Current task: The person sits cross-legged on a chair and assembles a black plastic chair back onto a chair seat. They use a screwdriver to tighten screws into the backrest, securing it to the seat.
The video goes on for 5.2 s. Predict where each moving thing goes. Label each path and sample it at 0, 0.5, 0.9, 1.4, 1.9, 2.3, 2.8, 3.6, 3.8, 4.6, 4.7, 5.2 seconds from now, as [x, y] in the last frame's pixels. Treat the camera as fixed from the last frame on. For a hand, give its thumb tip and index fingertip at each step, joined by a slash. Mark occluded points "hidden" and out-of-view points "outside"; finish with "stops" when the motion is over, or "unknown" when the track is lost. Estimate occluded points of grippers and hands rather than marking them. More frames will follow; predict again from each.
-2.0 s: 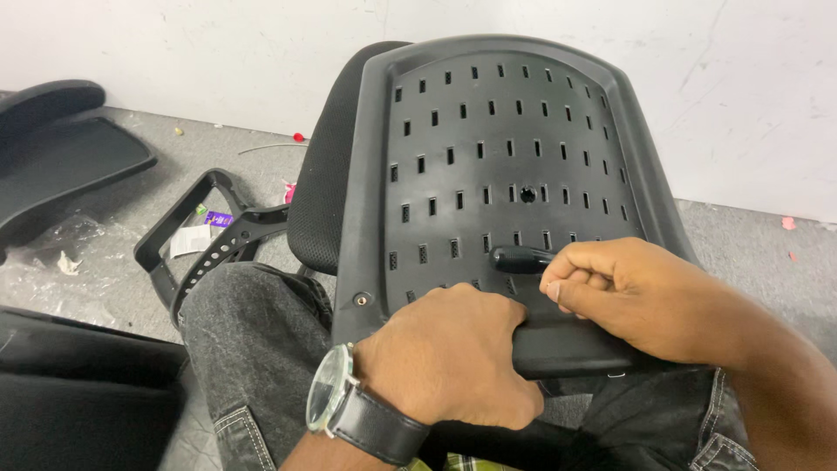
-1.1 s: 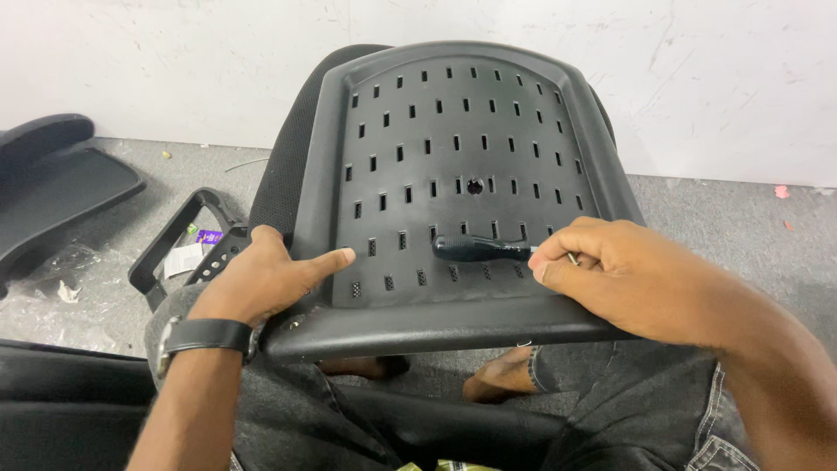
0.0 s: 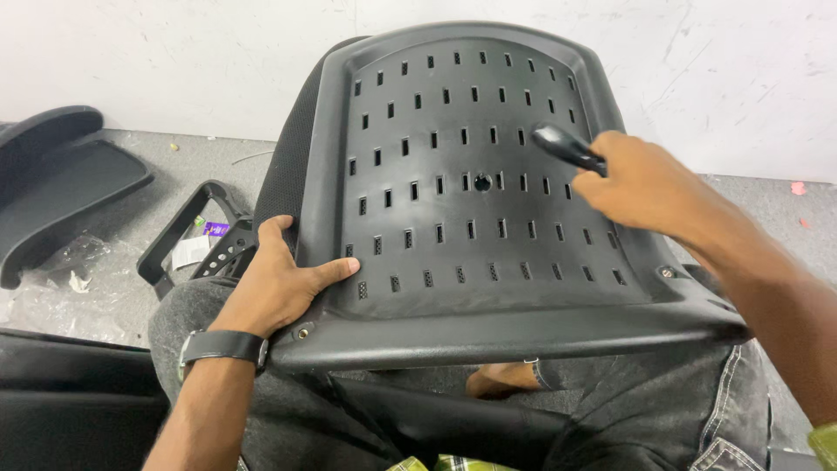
black slotted plastic chair backrest: [471, 186] [474, 189] [471, 157] [446, 68] [415, 91] [404, 105] [399, 114] [415, 96] [408, 99] [412, 106] [413, 108] [410, 121]
black-handled screwdriver: [588, 160] [656, 188] [668, 153] [686, 4] [568, 83] [491, 188] [506, 145] [528, 158] [526, 155] [485, 152] [488, 145] [526, 124]
left hand: [355, 263]/[283, 221] [353, 269]/[288, 222] [335, 234]/[306, 209] [306, 105]/[234, 81] [327, 165]/[261, 167] [341, 195]/[301, 202] [349, 220]/[332, 217] [414, 246]/[325, 202] [468, 268]/[341, 226] [355, 209]/[328, 172] [343, 202]/[333, 176] [375, 231]/[326, 187]
right hand: [589, 186]/[601, 197] [637, 188]/[662, 231] [647, 152]/[656, 185] [663, 9]/[660, 15] [555, 110]/[572, 108] [485, 200]/[478, 187] [502, 165]/[501, 146] [521, 171]/[528, 153] [521, 168]/[527, 143] [483, 167]/[491, 147] [488, 160]/[493, 145] [520, 133]/[525, 124]

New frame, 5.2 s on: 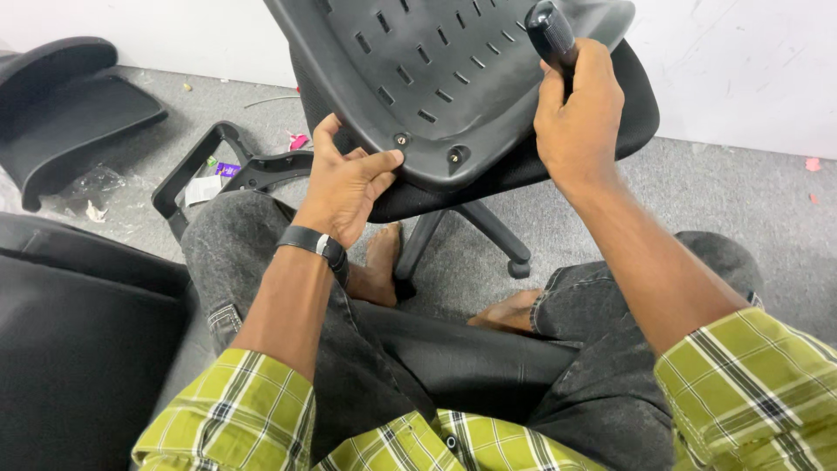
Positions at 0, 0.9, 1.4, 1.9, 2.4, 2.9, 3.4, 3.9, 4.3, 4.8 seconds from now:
black slotted plastic chair backrest: [445, 42] [455, 53] [463, 51] [459, 47] [456, 44] [452, 37] [451, 32] [470, 29] [461, 32] [448, 32]
black-handled screwdriver: [562, 55] [511, 74] [435, 109] [417, 115] [403, 113] [404, 106] [431, 94] [442, 73] [440, 100] [440, 101]
small metal screw: hidden hidden [423, 135] [409, 144] [411, 139] [413, 134] [415, 128] [424, 108] [418, 132] hidden
left hand: [397, 156]/[350, 112] [381, 134]/[345, 102] [385, 141]/[349, 108] [385, 140]/[351, 110] [385, 143]/[349, 110] [387, 152]/[346, 100] [395, 143]/[350, 90] [398, 120]/[354, 47] [412, 141]/[353, 76] [425, 138]/[354, 88]
right hand: [555, 66]/[561, 55] [496, 96]/[512, 72] [427, 143]/[438, 120] [420, 145]/[421, 138] [414, 149]/[414, 132] [406, 130]/[416, 118] [421, 127]/[419, 105] [436, 102]/[432, 78] [430, 127]/[431, 104] [430, 133]/[431, 119]

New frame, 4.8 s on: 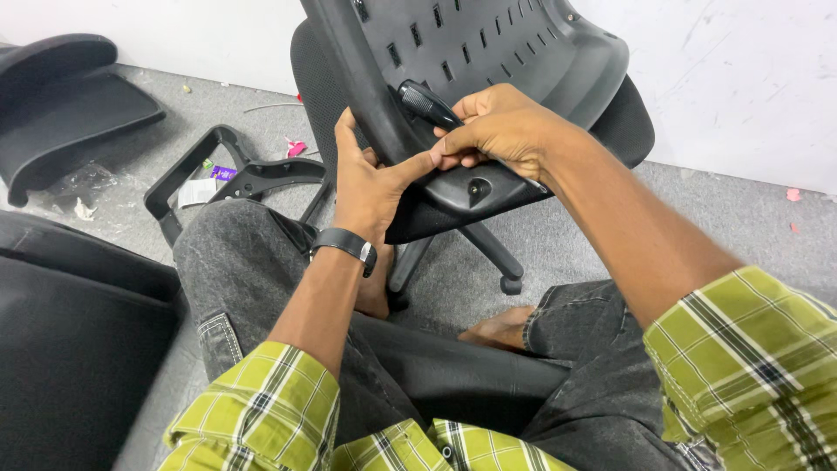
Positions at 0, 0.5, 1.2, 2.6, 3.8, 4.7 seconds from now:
black-handled screwdriver: [450, 120] [447, 122] [475, 110] [518, 80] [532, 97] [521, 105]
left hand: [434, 156]/[367, 105] [429, 154]/[364, 104] [441, 169]/[361, 100] [441, 166]/[366, 95] [445, 169]/[373, 103] [444, 172]/[363, 98]
right hand: [439, 151]/[441, 137] [434, 151]/[437, 132] [453, 102]/[451, 108] [499, 84]/[569, 19] [573, 71]/[565, 34] [542, 90]/[553, 71]

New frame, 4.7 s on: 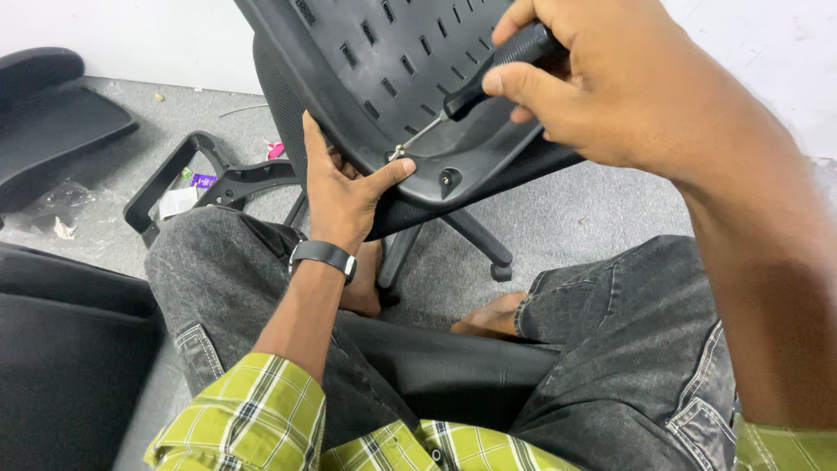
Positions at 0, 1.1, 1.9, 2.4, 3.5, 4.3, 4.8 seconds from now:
black-handled screwdriver: [473, 92] [480, 89] [476, 100] [470, 90] [485, 102] [488, 120] [479, 129]
left hand: [412, 166]/[323, 97] [409, 166]/[324, 103] [411, 170]/[329, 102] [412, 168]/[332, 105] [415, 168]/[330, 102] [314, 62]/[323, 83] [296, 59]/[324, 100]
right hand: [492, 74]/[503, 54] [510, 85]/[507, 39] [490, 73]/[516, 66] [483, 91]/[491, 55] [490, 68]/[507, 50] [507, 128]/[508, 94] [515, 154]/[491, 96]

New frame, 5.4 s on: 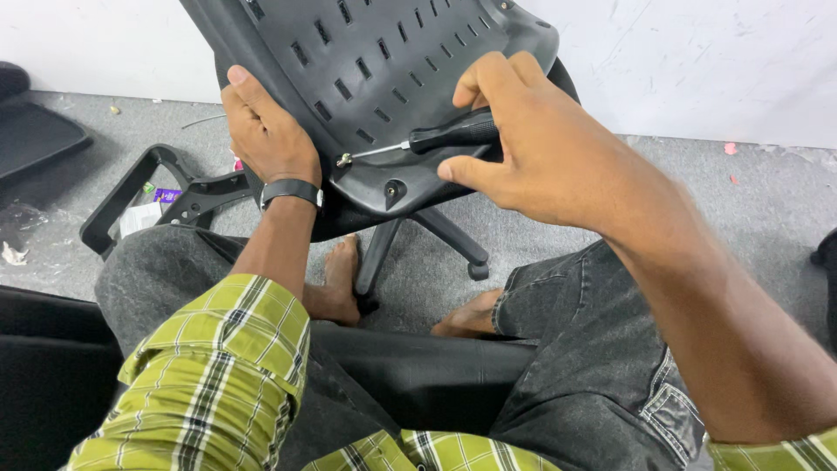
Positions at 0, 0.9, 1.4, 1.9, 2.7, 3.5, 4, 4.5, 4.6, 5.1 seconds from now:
black-handled screwdriver: [437, 137] [433, 152] [431, 153] [434, 145] [435, 144] [437, 148] [441, 136] [444, 138] [444, 140] [446, 129]
left hand: [235, 74]/[270, 102] [232, 76]/[266, 102] [234, 73]/[267, 99] [237, 74]/[266, 99] [238, 78]/[267, 102] [238, 82]/[268, 103] [239, 82]/[270, 108] [243, 82]/[273, 107] stops
right hand: [451, 158]/[462, 107] [452, 176]/[461, 135] [448, 179]/[476, 119] [457, 123]/[495, 158] [448, 133]/[490, 127] [469, 110]/[527, 159] [467, 147]/[472, 102] [477, 161]/[488, 103] [478, 160]/[483, 107] [477, 118]/[506, 84]

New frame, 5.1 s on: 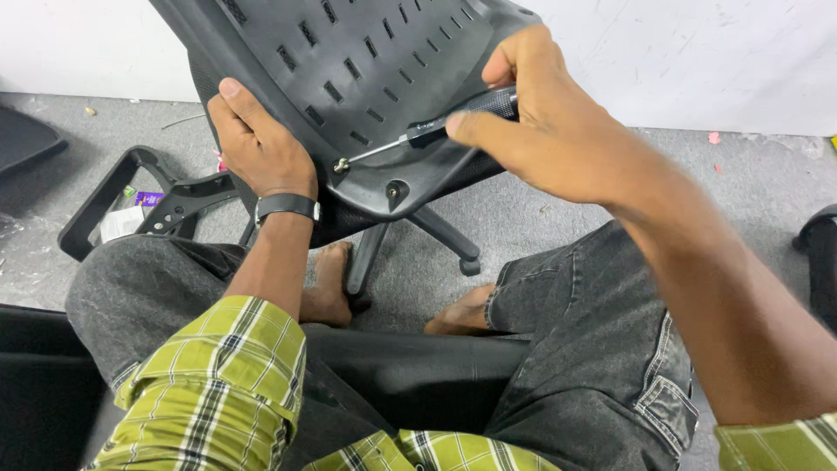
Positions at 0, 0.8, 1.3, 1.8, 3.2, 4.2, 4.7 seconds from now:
black-handled screwdriver: [432, 130] [426, 133] [430, 130] [430, 136] [429, 120] [431, 127] [418, 115]
right hand: [462, 119]/[491, 83] [453, 150]/[459, 94] [451, 84]/[477, 88] [470, 118]/[489, 121] [444, 121]/[457, 47] [456, 76]/[475, 93] [441, 100]/[448, 74]

